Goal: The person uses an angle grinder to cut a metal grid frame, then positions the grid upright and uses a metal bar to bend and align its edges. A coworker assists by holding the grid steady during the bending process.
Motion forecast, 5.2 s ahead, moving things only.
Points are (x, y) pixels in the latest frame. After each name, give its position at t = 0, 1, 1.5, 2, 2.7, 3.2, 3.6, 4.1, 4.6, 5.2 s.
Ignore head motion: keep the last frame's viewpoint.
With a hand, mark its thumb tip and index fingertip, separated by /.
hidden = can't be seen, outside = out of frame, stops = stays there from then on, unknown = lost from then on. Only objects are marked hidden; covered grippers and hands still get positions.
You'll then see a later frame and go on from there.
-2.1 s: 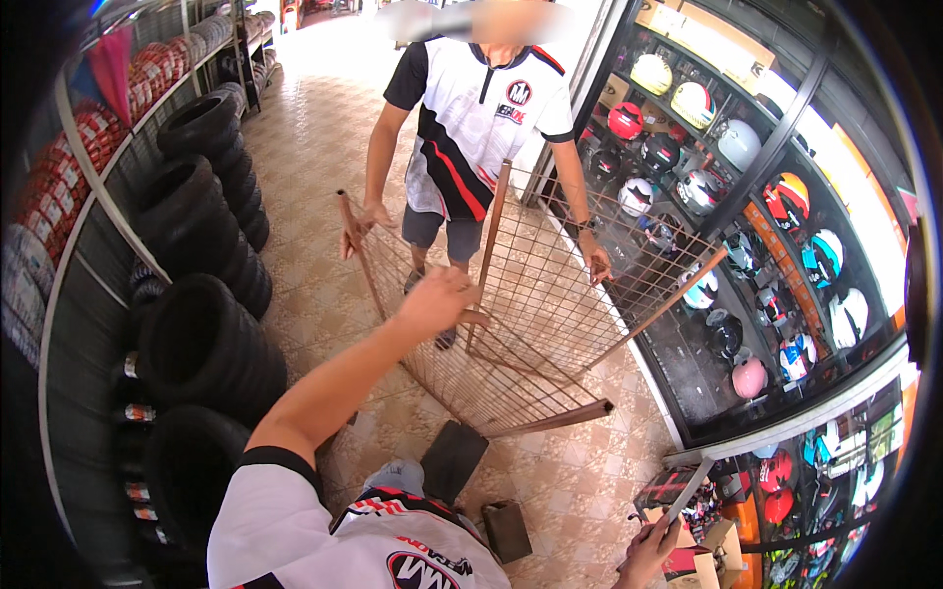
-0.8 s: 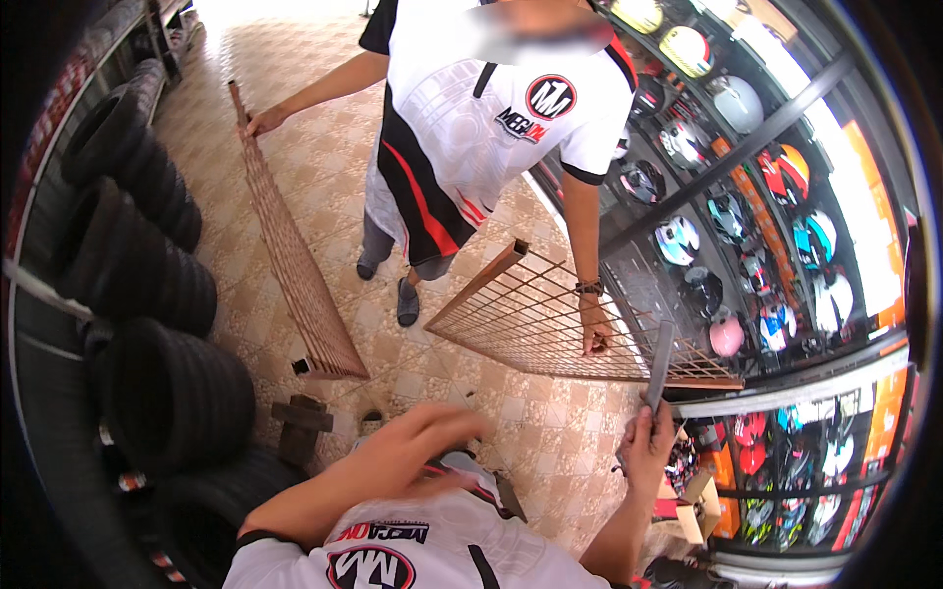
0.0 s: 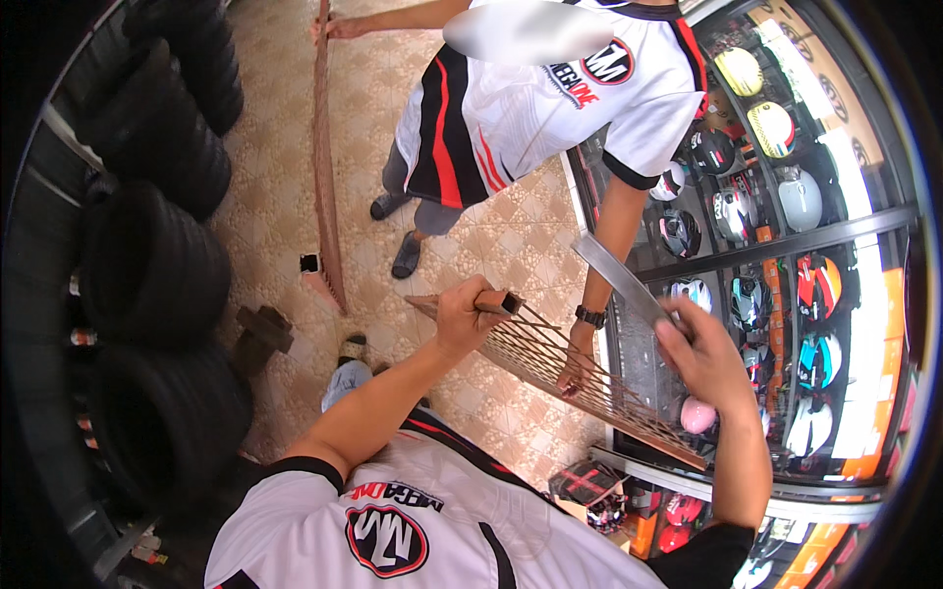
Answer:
flat steel hand file: (626, 287) (535, 271) (548, 256) (560, 214) (572, 235) (548, 250) (546, 266) (609, 236) (578, 277) (590, 257)
rusty metal grid panel: (545, 361) (526, 362) (530, 367) (536, 366) (547, 364) (546, 362) (546, 361) (560, 351) (552, 335) (586, 331)
left hand: (518, 316)/(489, 300) (512, 289)/(492, 287) (521, 296)/(500, 289) (522, 292)/(498, 287) (530, 292)/(505, 288) (522, 282)/(504, 285) (530, 282)/(505, 284) (528, 284)/(525, 283) (548, 299)/(547, 283) (545, 309)/(532, 295)
right hand: (659, 328)/(655, 319) (581, 230)/(557, 218) (599, 237)/(559, 210) (630, 259)/(596, 213) (603, 266)/(588, 235) (585, 269)/(569, 248) (584, 293)/(566, 268) (625, 304)/(625, 261) (584, 331)/(598, 281) (599, 312)/(620, 252)

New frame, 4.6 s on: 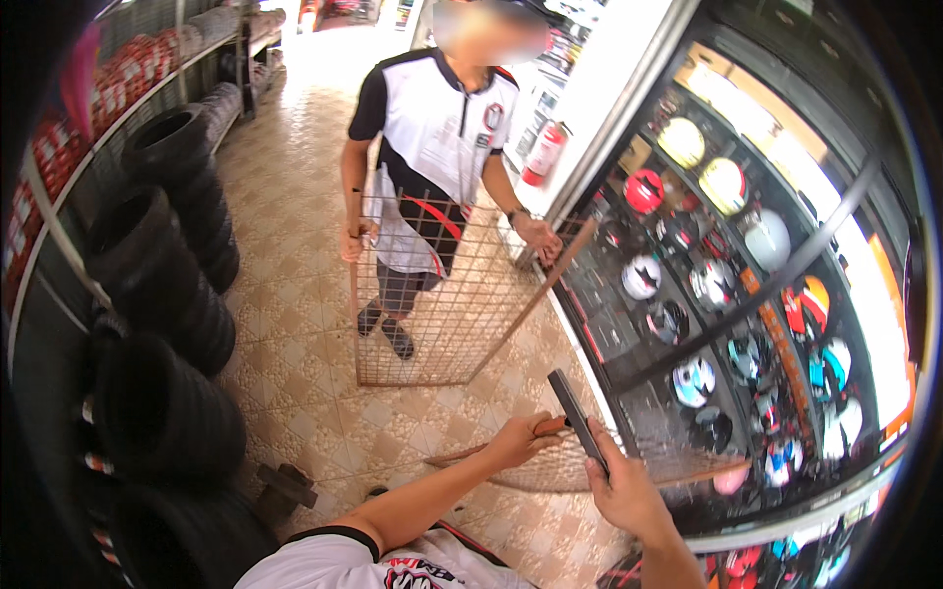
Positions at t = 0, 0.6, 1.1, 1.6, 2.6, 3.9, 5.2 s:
flat steel hand file: (579, 424) (586, 412) (634, 375) (577, 403) (567, 367) (604, 398) (599, 413)
rusty metal grid panel: (567, 465) (598, 449) (599, 446) (602, 444) (584, 441) (585, 467) (588, 470)
left hand: (558, 439)/(554, 425) (557, 448)/(544, 439) (563, 453)/(546, 442) (564, 449)/(545, 440) (562, 448)/(545, 437) (559, 460)/(547, 450) (554, 463)/(551, 452)
right hand: (592, 465)/(596, 422) (600, 452)/(609, 400) (618, 443)/(640, 392) (595, 453)/(611, 403) (621, 421)/(592, 376) (610, 454)/(605, 410) (629, 461)/(618, 425)

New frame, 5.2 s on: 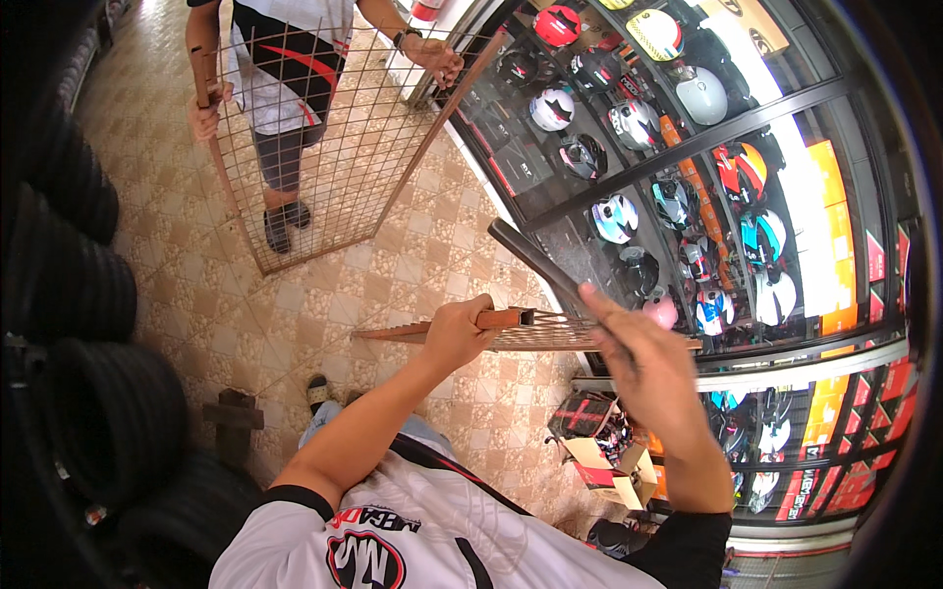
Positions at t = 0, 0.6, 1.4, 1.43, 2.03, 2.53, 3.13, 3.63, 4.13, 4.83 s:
flat steel hand file: (554, 277) (503, 310) (544, 323) (544, 316) (542, 295) (574, 305) (550, 306) (635, 302) (547, 314) (569, 421)
rusty metal grid panel: (533, 333) (520, 336) (537, 344) (539, 343) (538, 338) (545, 335) (560, 328) stops
left hand: (493, 328)/(487, 316) (503, 327)/(495, 314) (514, 331)/(504, 317) (515, 331)/(505, 317) (513, 327)/(504, 315) (510, 328)/(501, 317) (503, 324)/(496, 317) (502, 324)/(493, 319) (499, 326)/(492, 321) (487, 322)/(484, 312)
right hand: (600, 339)/(583, 295) (592, 352)/(535, 309) (635, 362)/(588, 322) (650, 364)/(605, 325) (620, 364)/(599, 325) (581, 367)/(596, 314) (563, 369)/(575, 315) (604, 367)/(631, 325) (564, 381)/(571, 339) (600, 460)/(602, 419)

